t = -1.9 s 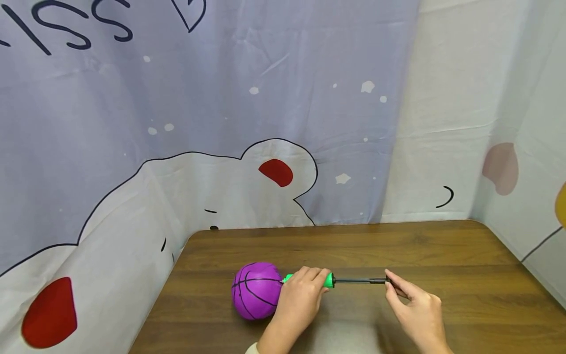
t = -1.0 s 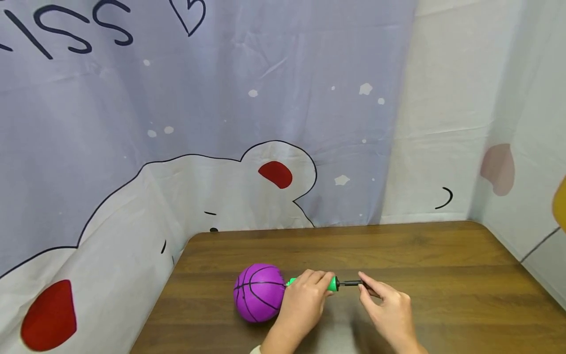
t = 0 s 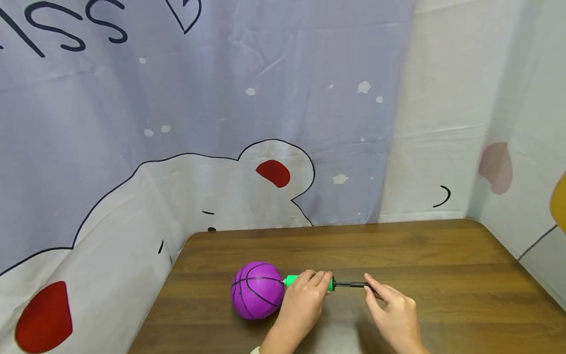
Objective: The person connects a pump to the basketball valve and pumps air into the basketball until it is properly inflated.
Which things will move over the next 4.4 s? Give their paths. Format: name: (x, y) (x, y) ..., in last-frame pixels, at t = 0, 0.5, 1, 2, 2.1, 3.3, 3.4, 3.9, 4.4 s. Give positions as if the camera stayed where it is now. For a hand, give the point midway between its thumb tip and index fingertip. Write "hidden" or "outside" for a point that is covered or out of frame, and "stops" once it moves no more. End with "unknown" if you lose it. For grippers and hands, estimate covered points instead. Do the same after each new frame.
right hand: (362, 280) (350, 281) (378, 276) (354, 280) (365, 279) (348, 282) (356, 280) (378, 277) (355, 277)

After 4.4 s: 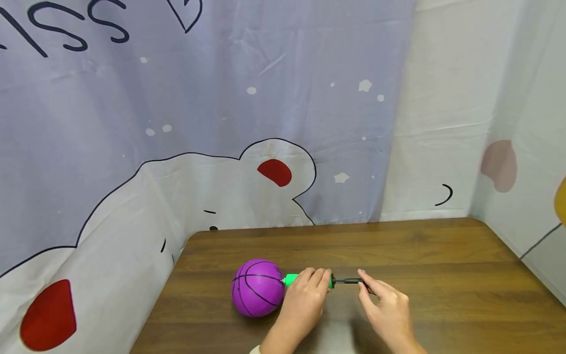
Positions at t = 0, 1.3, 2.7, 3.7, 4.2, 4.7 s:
right hand: (356, 276) (376, 276) (379, 274) (372, 274) (375, 274) (346, 279)

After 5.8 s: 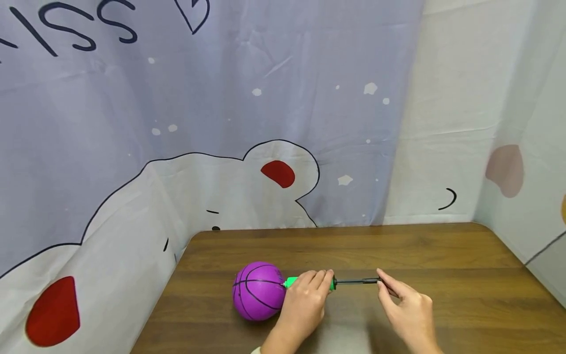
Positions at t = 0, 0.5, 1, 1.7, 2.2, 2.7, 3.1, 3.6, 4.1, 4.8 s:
right hand: (375, 275) (347, 280) (378, 276) (362, 280) (355, 282) (382, 281) (366, 280) (346, 283) (375, 279) (365, 280)

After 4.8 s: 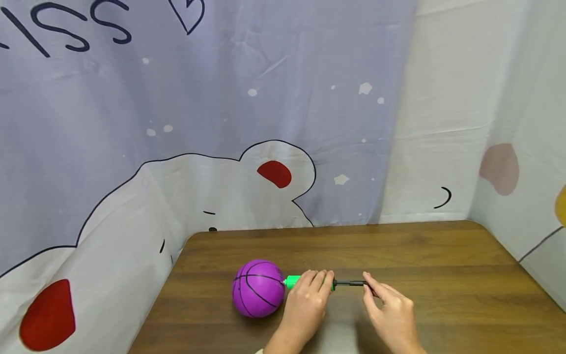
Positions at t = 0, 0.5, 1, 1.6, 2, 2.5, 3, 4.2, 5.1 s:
right hand: (361, 278) (356, 280) (380, 277) (355, 281) (354, 280) (379, 277) (357, 280) (379, 276) (358, 280)

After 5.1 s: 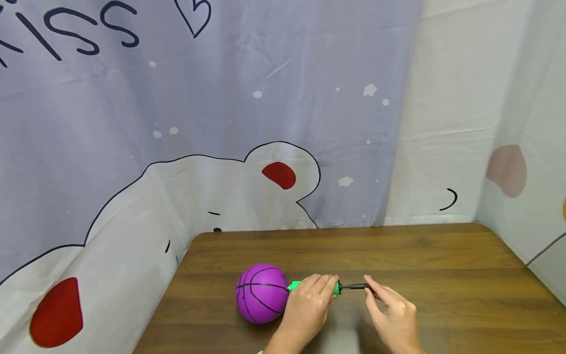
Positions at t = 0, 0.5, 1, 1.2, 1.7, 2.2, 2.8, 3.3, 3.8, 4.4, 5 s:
right hand: (362, 282) (384, 277) (372, 281) (357, 283) (363, 281) (382, 278) (360, 284) (364, 282) (382, 279) (353, 283) (373, 278)

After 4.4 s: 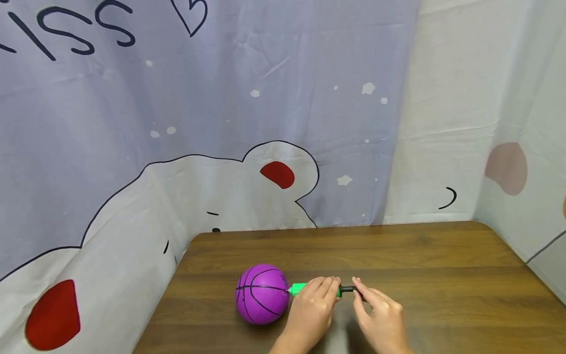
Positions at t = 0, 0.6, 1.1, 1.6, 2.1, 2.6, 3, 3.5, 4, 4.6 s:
left hand: (335, 284) (327, 281) (326, 280) (334, 285) (328, 283) (325, 281) (326, 283) (336, 285) (337, 290) (303, 293)
right hand: (352, 283) (372, 277) (379, 277) (349, 284) (367, 281) (380, 280) (381, 281) (363, 286) (348, 288) (352, 285)

